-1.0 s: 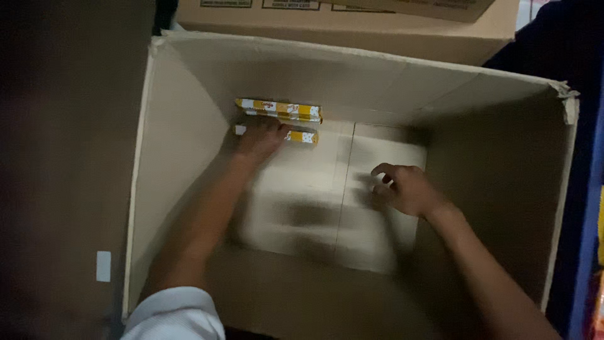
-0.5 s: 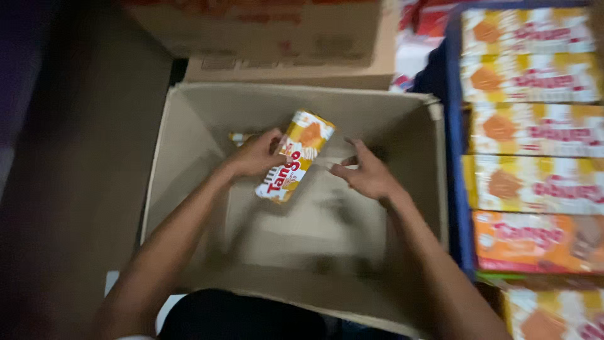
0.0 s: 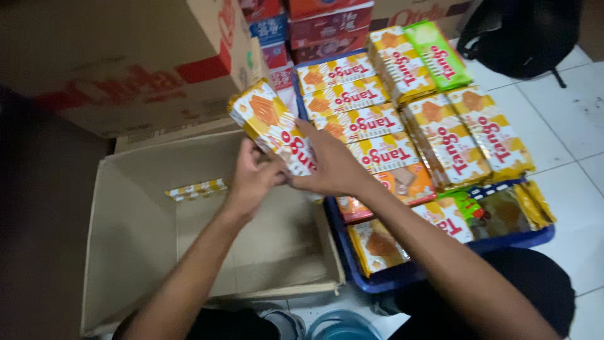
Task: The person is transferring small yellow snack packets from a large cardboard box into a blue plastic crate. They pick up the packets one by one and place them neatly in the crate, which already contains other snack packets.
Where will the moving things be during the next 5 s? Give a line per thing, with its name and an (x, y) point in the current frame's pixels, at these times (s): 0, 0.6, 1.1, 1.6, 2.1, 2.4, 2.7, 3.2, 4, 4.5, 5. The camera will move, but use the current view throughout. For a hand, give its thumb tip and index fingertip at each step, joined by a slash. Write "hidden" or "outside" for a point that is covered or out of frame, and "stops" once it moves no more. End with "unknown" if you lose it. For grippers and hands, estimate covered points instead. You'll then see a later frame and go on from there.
yellow Tango wafer packet: (274, 130) (361, 163) (375, 185) (388, 199) (391, 197) (383, 192) stops
yellow Tango wafer packet: (197, 190) (197, 190) (197, 190) (197, 190) (197, 190) (197, 190) (198, 190) (204, 194) (277, 153) (373, 146) (363, 151)
left hand: (291, 158)/(270, 139) (336, 192)/(318, 165) (339, 195)/(330, 171) (336, 202)/(338, 188) (264, 195)/(263, 187) (194, 204)/(198, 193) (194, 203)/(192, 185) (202, 194)/(205, 191) (254, 167)/(258, 160) (359, 178)/(357, 151) (344, 172)/(328, 153)
right hand: (288, 181)/(296, 121) (383, 184)/(367, 135) (407, 199)/(374, 158) (379, 186)/(375, 175) (354, 178)/(351, 169) (281, 226)/(279, 208) (262, 227)/(264, 207) (272, 224)/(277, 210) (298, 160)/(294, 129) (392, 132)/(394, 112) (393, 150)/(386, 136)

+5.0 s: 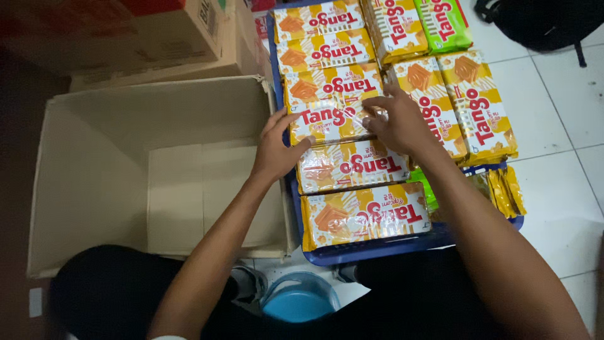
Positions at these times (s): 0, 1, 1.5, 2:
left hand: (311, 142)/(297, 118) (336, 260)/(320, 198) (330, 249)/(319, 199) (329, 244)/(314, 195)
right hand: (369, 122)/(365, 104) (356, 143)/(351, 122) (357, 170)/(353, 141) (357, 213)/(354, 156)

